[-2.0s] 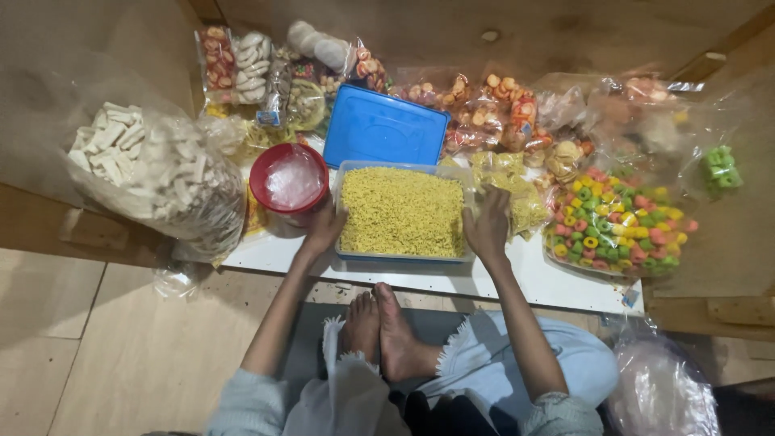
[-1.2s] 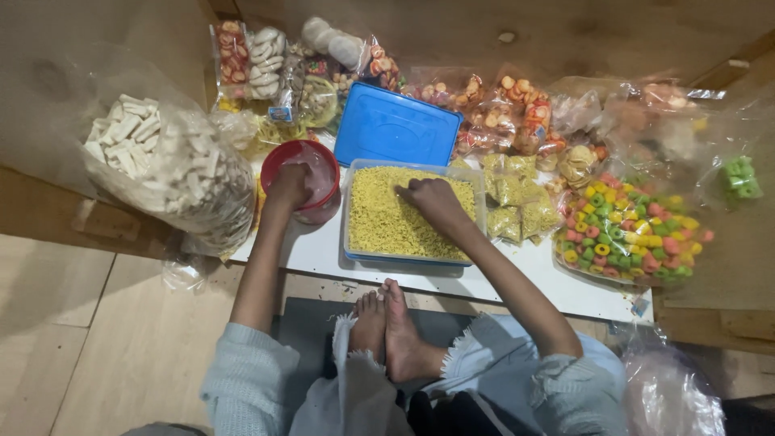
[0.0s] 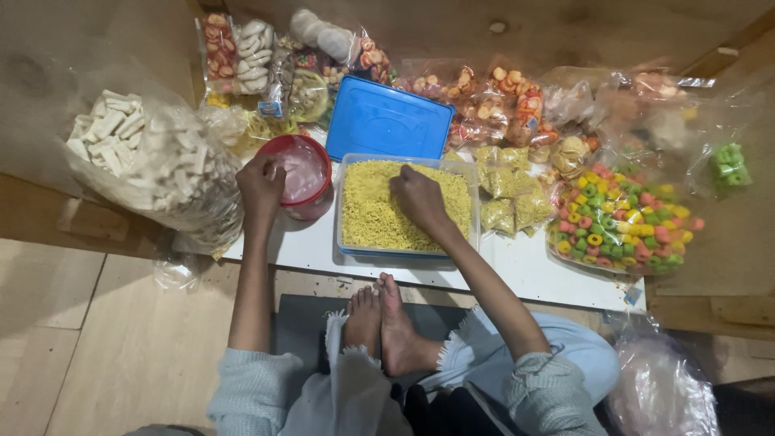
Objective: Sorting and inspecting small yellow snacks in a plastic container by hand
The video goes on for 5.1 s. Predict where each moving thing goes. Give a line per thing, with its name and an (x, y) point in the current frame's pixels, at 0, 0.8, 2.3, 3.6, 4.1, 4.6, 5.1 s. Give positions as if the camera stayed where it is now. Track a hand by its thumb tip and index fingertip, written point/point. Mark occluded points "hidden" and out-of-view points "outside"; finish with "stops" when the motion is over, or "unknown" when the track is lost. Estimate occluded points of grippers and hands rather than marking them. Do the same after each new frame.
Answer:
small clear plastic bag: (279, 166) (275, 164) (383, 193) (387, 194) stops
small clear plastic spoon: hidden hidden (427, 188) (428, 191) (428, 190) (421, 191) (411, 195)
left hand: (280, 169)/(279, 161) (274, 158)/(275, 151) (403, 200)/(386, 166) (402, 212)/(390, 173) stops
right hand: (397, 187)/(397, 189) (429, 217)/(424, 219) (436, 177)/(433, 180) (458, 175)/(451, 174) (457, 176)/(451, 176) (442, 181)/(440, 183) (427, 192)/(423, 187)

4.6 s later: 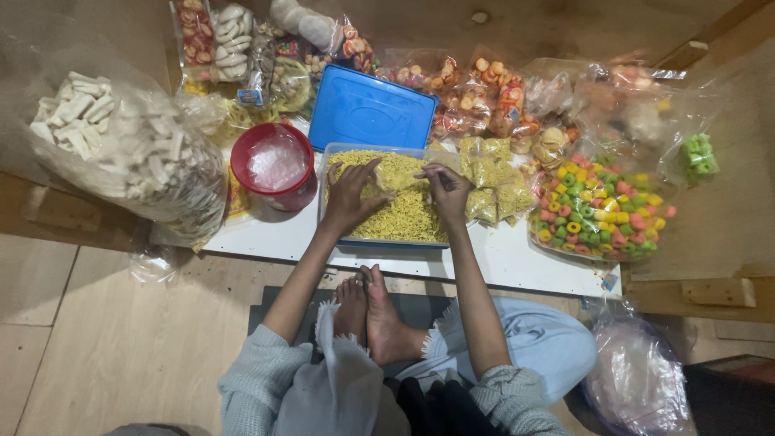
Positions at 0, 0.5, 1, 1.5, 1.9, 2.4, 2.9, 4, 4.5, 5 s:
small clear plastic bag: (375, 180) (376, 181) (364, 175) (359, 172) (361, 169) (372, 173) (371, 176) (375, 181) (357, 170) (357, 164)
small clear plastic spoon: (407, 179) (397, 182) (436, 172) (424, 181) (423, 177) (429, 175) (428, 177) (402, 174) (448, 185) (427, 193)
left hand: (390, 202)/(380, 161) (386, 197)/(377, 158) (384, 183)/(369, 158) (374, 175)/(362, 155) (380, 183)/(357, 149) (384, 183)/(375, 162) (386, 186)/(376, 162) (386, 197)/(377, 172) (370, 173)/(360, 159) (367, 184)/(349, 145)
right hand: (428, 169)/(426, 171) (413, 180)/(408, 175) (463, 163)/(454, 163) (435, 169)/(432, 169) (445, 162)/(439, 165) (456, 160)/(449, 161) (459, 164)/(451, 164) (428, 164)/(419, 163) (461, 172)/(456, 176) (436, 178)/(433, 181)

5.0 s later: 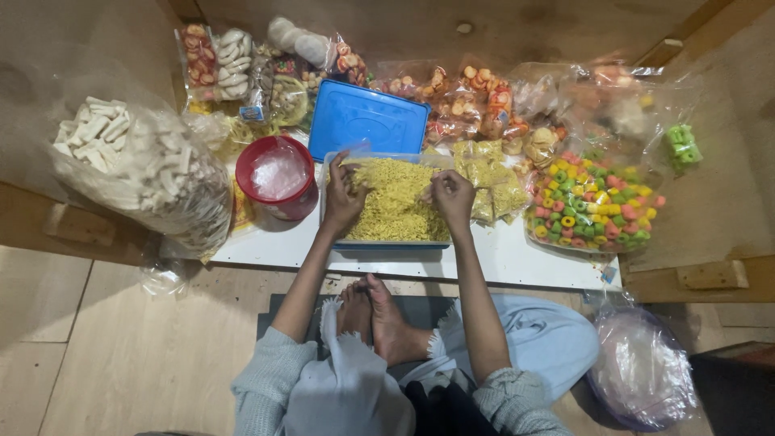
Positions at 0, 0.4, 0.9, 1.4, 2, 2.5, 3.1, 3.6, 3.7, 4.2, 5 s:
small clear plastic bag: (356, 168) (360, 170) (355, 174) (365, 181) (370, 184) (371, 183) (371, 175) (361, 172) (360, 173) (362, 179) (362, 181)
small clear plastic spoon: (424, 194) (429, 190) (419, 192) (427, 187) (418, 183) (400, 177) (433, 175) (430, 179) (429, 179) (414, 186) (417, 185)
left hand: (367, 188)/(347, 151) (370, 183)/(354, 155) (366, 187)/(357, 157) (385, 193)/(367, 162) (387, 201)/(373, 168) (384, 197)/(374, 168) (377, 188)/(373, 167) (364, 181)/(360, 159) (372, 186)/(361, 159) (372, 179)/(368, 164) (380, 189)/(367, 162)
right hand: (432, 178)/(430, 182) (446, 169)/(439, 171) (435, 177)/(427, 180) (452, 168)/(444, 169) (446, 164)/(437, 164) (422, 166)/(415, 167) (457, 168)/(448, 167) (451, 169)/(442, 168) (453, 169)/(443, 168) (430, 173)/(421, 176) (440, 170)/(432, 171)

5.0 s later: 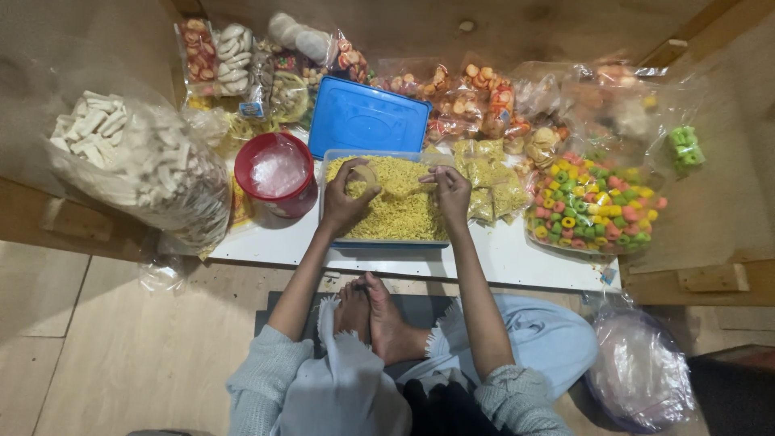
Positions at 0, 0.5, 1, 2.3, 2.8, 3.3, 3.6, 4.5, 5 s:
small clear plastic spoon: (417, 183) (420, 179) (405, 174) (448, 175) (428, 184) (422, 181) (422, 182) (388, 174) (427, 164)
left hand: (379, 187)/(367, 160) (382, 192)/(369, 166) (386, 199)/(376, 168) (372, 182)/(363, 162) (368, 180)/(361, 161) (378, 185)/(363, 162) (380, 185)/(366, 161) (388, 194)/(376, 168) (357, 172)/(360, 161)
right hand: (440, 169)/(432, 169) (446, 163)/(436, 164) (431, 157)/(422, 159) (464, 160)/(456, 166) (443, 169)/(434, 173) (444, 166)/(434, 169) (445, 167)/(435, 170) (397, 168)/(389, 170) (448, 157)/(438, 154)

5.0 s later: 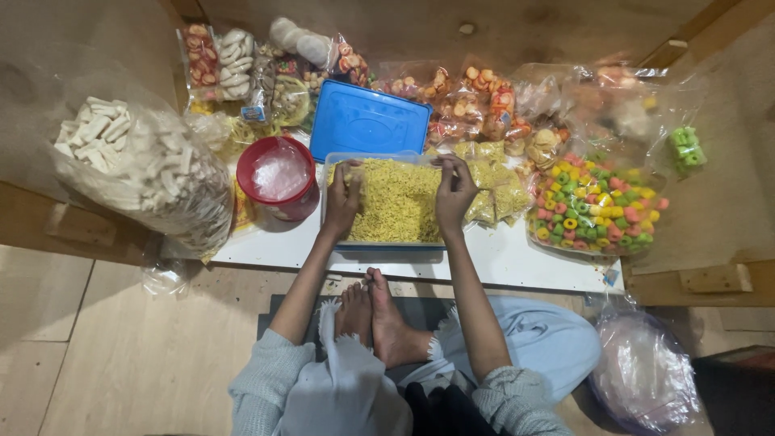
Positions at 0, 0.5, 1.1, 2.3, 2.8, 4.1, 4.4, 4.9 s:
small clear plastic bag: (354, 178) (363, 172) (362, 185) (368, 187) (355, 185) (360, 185) (365, 188) (366, 187)
small clear plastic spoon: (427, 167) (420, 184) (416, 186) (401, 172) (432, 167) (417, 181) (416, 172) (394, 177)
left hand: (358, 175)/(361, 164) (374, 189)/(355, 160) (382, 191)/(369, 176) (383, 191)/(383, 182) (373, 186)/(364, 182) (381, 193)/(365, 171) (384, 197)/(374, 177) (384, 192)/(378, 179)
right hand: (448, 160)/(438, 157) (434, 171)/(425, 175) (428, 174)/(419, 177) (425, 165)/(413, 164) (450, 162)/(441, 159) (442, 168)/(433, 170) (443, 159)/(433, 159) (414, 171)/(403, 173)

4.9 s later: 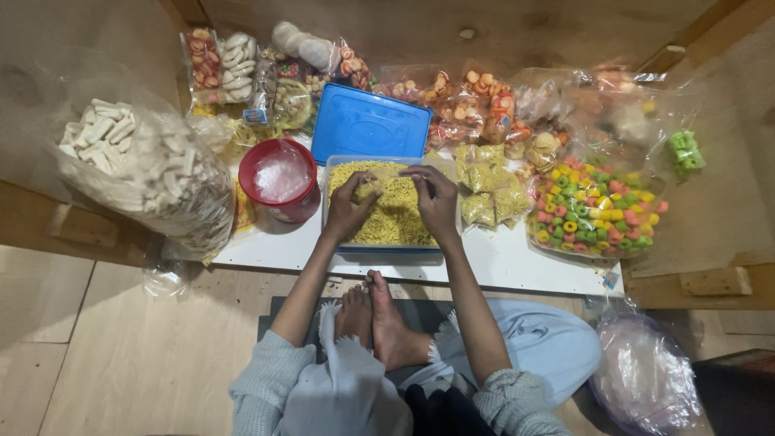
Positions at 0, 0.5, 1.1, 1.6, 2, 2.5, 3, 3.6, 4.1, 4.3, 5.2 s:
small clear plastic bag: (367, 189) (362, 185) (356, 182) (356, 184) (361, 188) (365, 193) (361, 184) (382, 191) (383, 198) stops
small clear plastic spoon: (395, 179) (410, 175) (431, 176) (415, 189) (414, 188) (404, 172) (431, 174) hidden hidden hidden hidden
left hand: (385, 195)/(379, 182) (378, 186)/(367, 174) (368, 179)/(365, 175) (374, 183)/(361, 176) (382, 190)/(371, 180) (387, 202)/(374, 186) (373, 180)/(369, 174) (380, 190)/(386, 175) (390, 188)/(385, 187) stops
right hand: (415, 174)/(403, 175) (432, 166)/(422, 167) (445, 169)/(438, 170) (429, 177)/(420, 180) (432, 176)/(423, 178) (427, 156)/(418, 158) (436, 163)/(432, 167) (386, 193)/(387, 172) (390, 188)/(386, 189) (394, 187)/(388, 186) (400, 187)/(396, 189)

